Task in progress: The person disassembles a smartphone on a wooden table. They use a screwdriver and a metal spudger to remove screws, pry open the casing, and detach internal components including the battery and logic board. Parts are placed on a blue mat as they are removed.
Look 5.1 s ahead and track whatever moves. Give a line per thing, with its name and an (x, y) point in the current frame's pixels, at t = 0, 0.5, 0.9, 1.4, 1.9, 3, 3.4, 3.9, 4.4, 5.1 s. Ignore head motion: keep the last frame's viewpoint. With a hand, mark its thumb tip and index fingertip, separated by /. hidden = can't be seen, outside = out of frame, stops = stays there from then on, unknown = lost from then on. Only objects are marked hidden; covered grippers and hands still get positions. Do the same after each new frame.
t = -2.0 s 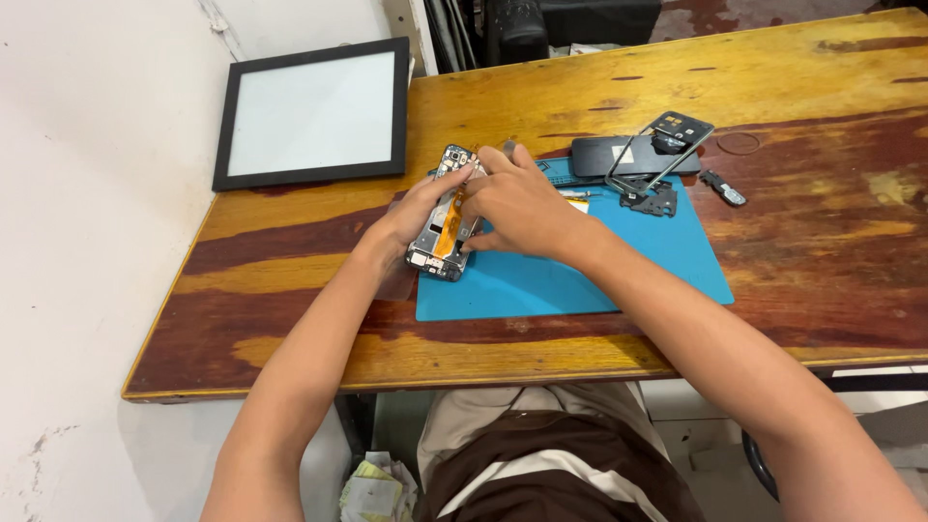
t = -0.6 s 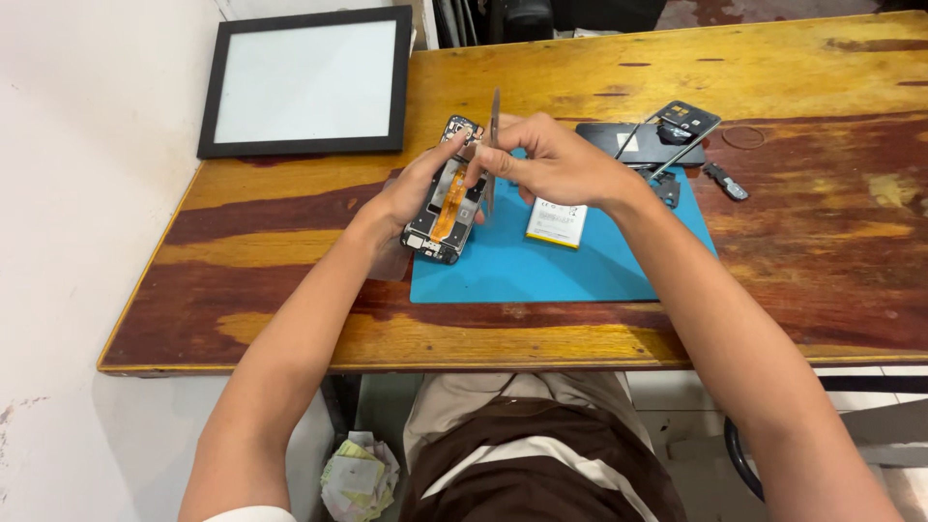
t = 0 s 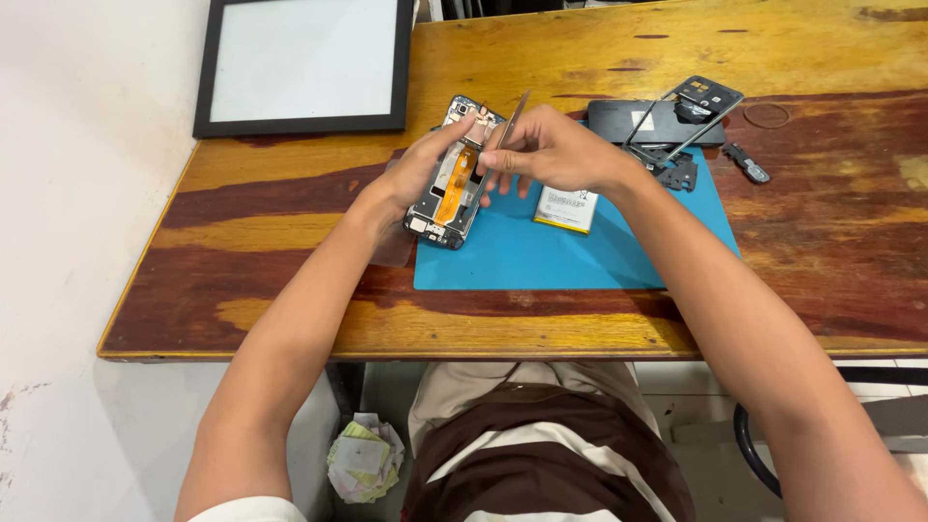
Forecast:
metal spudger: (503, 145) (495, 156) (493, 153) (490, 154) (484, 151) (491, 136) (482, 157) (472, 159) (479, 147) (502, 198)
left hand: (469, 114)/(495, 153) (471, 163)/(487, 150) (470, 162)/(484, 145) (466, 166)/(479, 150) (467, 166)/(480, 152) (464, 167)/(476, 154) (463, 165)/(475, 154) (466, 167)/(480, 165) (467, 157)/(475, 156) (472, 179)/(482, 166)
right hand: (483, 159)/(483, 177) (485, 157)/(478, 174) (484, 161)/(477, 175) (480, 155)/(477, 176) (473, 156)/(475, 178) (477, 141)/(479, 168) (468, 167)/(470, 182) (461, 169)/(470, 182) (464, 159)/(466, 174) (508, 206)/(507, 203)

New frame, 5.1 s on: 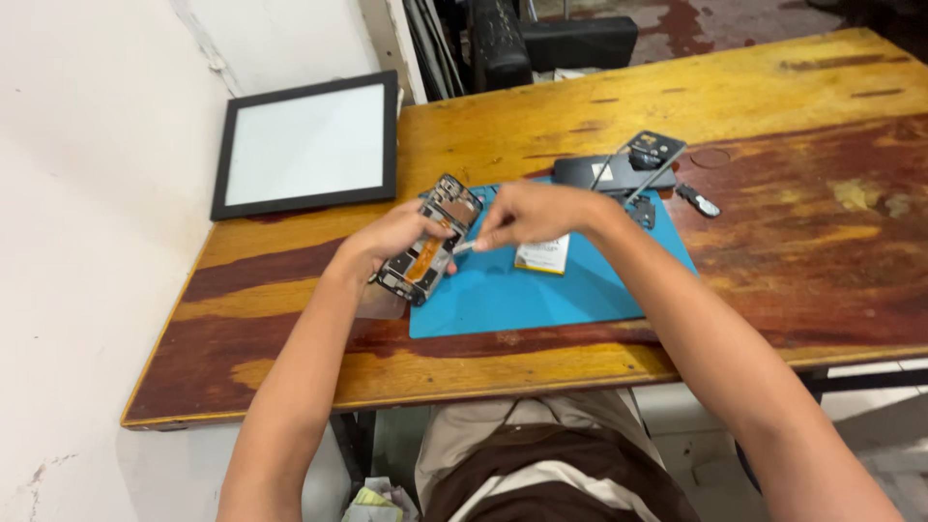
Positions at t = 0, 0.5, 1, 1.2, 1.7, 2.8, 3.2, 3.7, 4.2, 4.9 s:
opened smartphone with orange flex cable: (431, 239) (427, 247) (427, 243) (427, 247) (425, 263) (428, 261) (432, 261) (429, 261) (415, 219) (421, 217)
metal spudger: (473, 245) hidden hidden hidden hidden (448, 265) (447, 263) (440, 263) (508, 197) hidden
left hand: (446, 232)/(455, 220) (447, 242)/(464, 238) (446, 241)/(461, 232) (446, 239)/(459, 232) (445, 225)/(453, 221) (442, 238)/(449, 229) (446, 238)/(469, 233) (451, 238)/(474, 229) (427, 205)/(443, 193) (433, 204)/(453, 197)
right hand: (478, 251)/(479, 249) (467, 258)/(464, 261) (460, 257)/(455, 255) (456, 255)/(454, 256) (450, 255)/(442, 259) (464, 274)/(456, 259) (455, 253)/(458, 253) (452, 252)/(451, 253) (495, 218)/(502, 205) (523, 227)/(480, 231)

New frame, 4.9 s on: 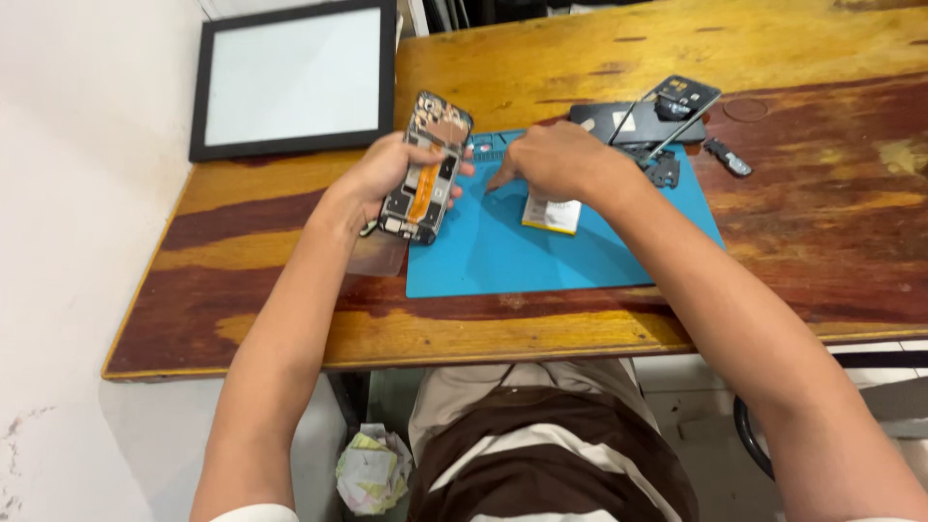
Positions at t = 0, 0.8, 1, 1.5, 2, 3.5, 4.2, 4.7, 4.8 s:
opened smartphone with orange flex cable: (426, 168) (395, 130) (392, 127) (389, 129) (396, 131) (434, 174) stops
left hand: (440, 154)/(463, 147) (404, 113)/(429, 102) (396, 109)/(424, 95) (394, 110)/(420, 94) (402, 113)/(429, 97) (449, 168)/(455, 163) stops
right hand: (540, 185)/(491, 188) (517, 207)/(496, 187) (509, 204)/(501, 189) (485, 225)/(485, 224) (445, 254)/(441, 251) (457, 217)/(468, 194) (455, 215)/(473, 193) (454, 222)/(467, 202) (455, 219)/(472, 200)

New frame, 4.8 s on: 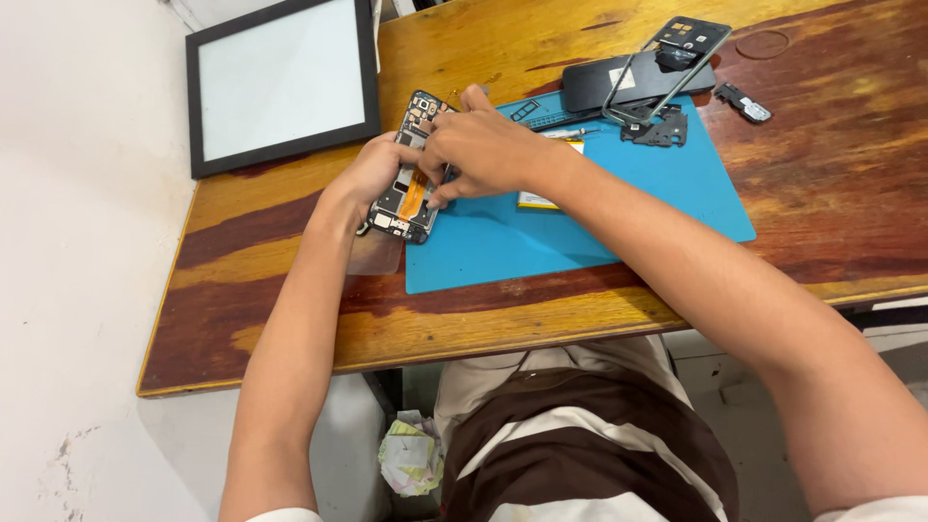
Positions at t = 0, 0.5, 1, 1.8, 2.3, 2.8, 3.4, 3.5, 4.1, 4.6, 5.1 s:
metal spudger: (447, 173) (459, 148) (490, 127) (464, 120) (451, 132) (439, 136) (444, 139) (442, 137) (434, 138) stops
left hand: (421, 162)/(433, 148) (422, 157)/(438, 152) (395, 99)/(464, 137) (419, 133)/(458, 133) (367, 95)/(456, 127) (381, 98)/(457, 127) (379, 97)/(449, 124) (380, 98)/(450, 123) (378, 99)/(455, 133) stops
right hand: (436, 210)/(451, 189) (436, 181)/(455, 162) (469, 182)/(520, 131) (470, 118)/(484, 110) (451, 145)/(426, 131) (455, 164)/(414, 155) (455, 184)/(413, 160) (452, 177)/(408, 148) (452, 170)/(406, 156) stops

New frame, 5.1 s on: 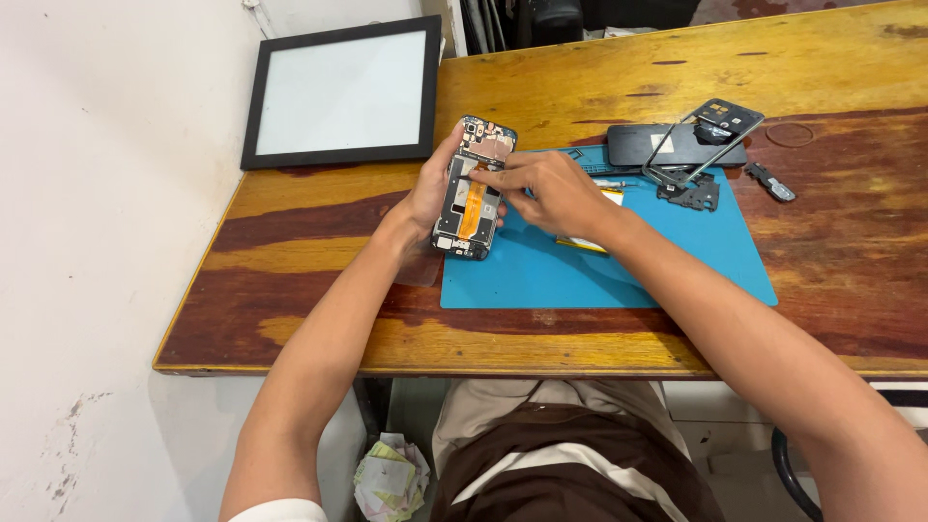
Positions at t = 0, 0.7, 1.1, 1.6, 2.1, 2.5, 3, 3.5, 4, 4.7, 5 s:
metal spudger: (493, 164) (497, 165) (497, 164) (496, 167) (495, 167) (503, 165) (503, 161) (497, 160) (497, 160) (504, 158) (515, 152)
right hand: (508, 195)/(469, 175) (507, 196)/(468, 177) (507, 193)/(470, 174) (507, 198)/(470, 177) (506, 201)/(468, 179) (506, 198)/(472, 175) (509, 191)/(476, 168) (508, 190)/(474, 170) (504, 181)/(475, 166) (509, 189)/(475, 169) (497, 159)/(494, 119)

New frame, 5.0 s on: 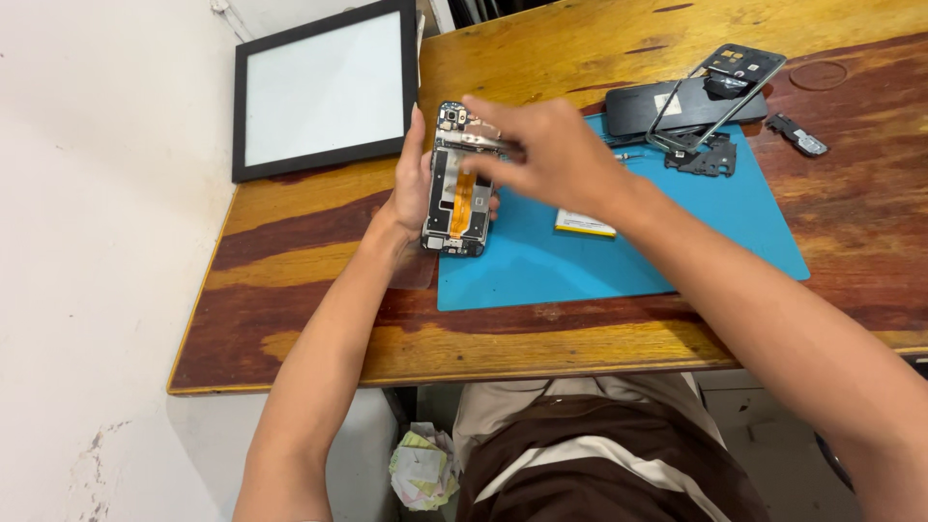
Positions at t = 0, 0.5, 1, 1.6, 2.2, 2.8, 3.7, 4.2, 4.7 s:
metal spudger: (493, 144) (504, 114) (504, 118) (506, 117) (500, 126) (498, 130) (493, 139) (484, 156) (488, 153)
left hand: (410, 110)/(502, 152) (406, 113)/(496, 145) (403, 114)/(497, 137) (401, 113)/(498, 130) (406, 112)/(500, 136) (404, 109)/(500, 137) (396, 110)/(501, 142) (397, 111)/(504, 138) (400, 110)/(506, 135)
right hand: (474, 154)/(466, 109) (488, 107)/(475, 121) (494, 108)/(484, 126) (498, 103)/(487, 124) (493, 113)/(480, 132) (494, 113)/(479, 138) (480, 126)/(469, 151) (474, 138)/(468, 161) (475, 139)/(467, 158)

